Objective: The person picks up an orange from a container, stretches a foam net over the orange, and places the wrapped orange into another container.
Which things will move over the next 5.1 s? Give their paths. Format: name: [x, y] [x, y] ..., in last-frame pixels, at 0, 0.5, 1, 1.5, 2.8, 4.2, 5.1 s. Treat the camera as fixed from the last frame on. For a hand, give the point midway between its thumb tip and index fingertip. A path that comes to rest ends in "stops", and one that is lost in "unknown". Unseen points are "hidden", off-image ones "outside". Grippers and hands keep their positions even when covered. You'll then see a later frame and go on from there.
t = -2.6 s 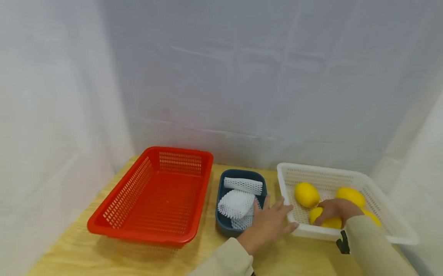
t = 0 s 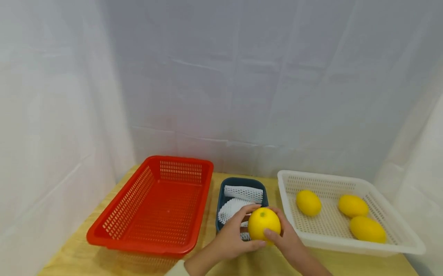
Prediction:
yellow citrus fruit: [264, 225] [251, 247] [246, 261] [243, 265] stops
white foam net sleeve: [233, 210] [233, 210] [233, 210] [233, 210] [235, 212] [243, 210] [242, 209]
left hand: [257, 218] [245, 238] [241, 252] [237, 256] [237, 258] [231, 213] [222, 201]
right hand: [257, 214] [248, 233] [242, 252] [238, 255] [235, 217] [244, 209] [239, 196]

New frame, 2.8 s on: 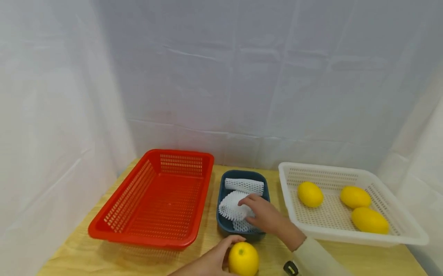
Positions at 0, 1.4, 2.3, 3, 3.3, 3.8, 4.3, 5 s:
white foam net sleeve: [236, 205] [243, 203] [242, 203] [242, 197] [247, 221] [242, 227] [249, 242] [243, 256]
left hand: [238, 250] [232, 207] [222, 194] [213, 185] [220, 198] [224, 214] [228, 240] [222, 251]
right hand: [236, 210] [244, 203] [239, 190] [251, 176] [240, 188] [247, 213] [250, 229] [254, 244]

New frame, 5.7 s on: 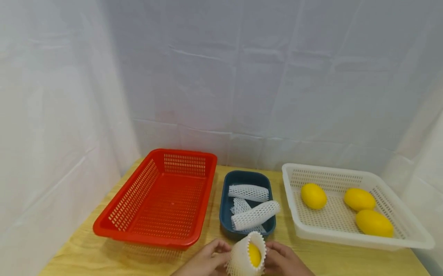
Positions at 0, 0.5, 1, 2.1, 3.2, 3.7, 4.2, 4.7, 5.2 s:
yellow citrus fruit: [248, 257] [247, 257] [244, 229] [245, 203] [247, 202] [252, 200] [248, 201] [253, 202] [249, 202]
white foam net sleeve: [247, 256] [247, 253] [246, 222] [249, 195] [250, 200] stops
left hand: [225, 250] [228, 247] [224, 216] [228, 188] stops
right hand: [253, 246] [251, 243] [253, 212] [254, 188] [255, 189] [257, 190] stops

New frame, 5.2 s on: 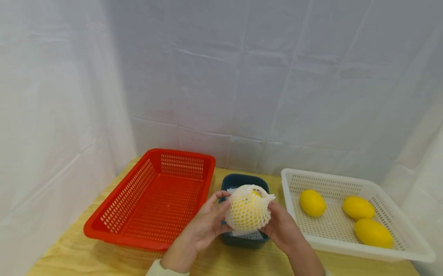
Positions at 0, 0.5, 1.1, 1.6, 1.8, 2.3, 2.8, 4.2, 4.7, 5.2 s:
yellow citrus fruit: [248, 209] [247, 207] [250, 205] [246, 207] [246, 205] [250, 199] [248, 202] [243, 220] [244, 237] [245, 244]
white foam net sleeve: [248, 208] [247, 205] [248, 205] [246, 204] [247, 204] [247, 201] [246, 205] [243, 221] [244, 238] [245, 245]
left hand: [225, 195] [223, 195] [225, 197] [224, 196] [223, 196] [224, 196] [224, 190] [227, 202] [232, 218] [233, 225]
right hand: [255, 197] [253, 192] [253, 193] [252, 193] [252, 192] [251, 194] [248, 197] [245, 206] [243, 220] [245, 223]

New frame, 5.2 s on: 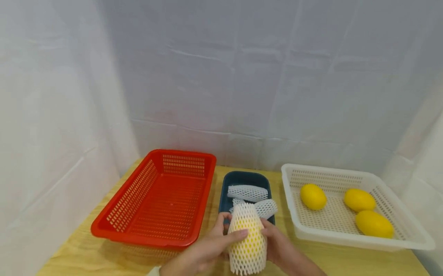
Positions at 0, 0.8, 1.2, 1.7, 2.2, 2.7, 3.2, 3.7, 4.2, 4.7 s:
yellow citrus fruit: [247, 238] [248, 234] [194, 193] [151, 173] [152, 161] [164, 170] [166, 176] [164, 176] [159, 181] [159, 181]
white foam net sleeve: [247, 239] [247, 236] [195, 194] [151, 173] [152, 160] [164, 171] [166, 180] [164, 178] [159, 182] [159, 182]
left hand: [234, 220] [230, 217] [186, 183] [142, 159] [146, 151] [160, 163] [161, 173] [159, 169] [174, 164] [212, 175]

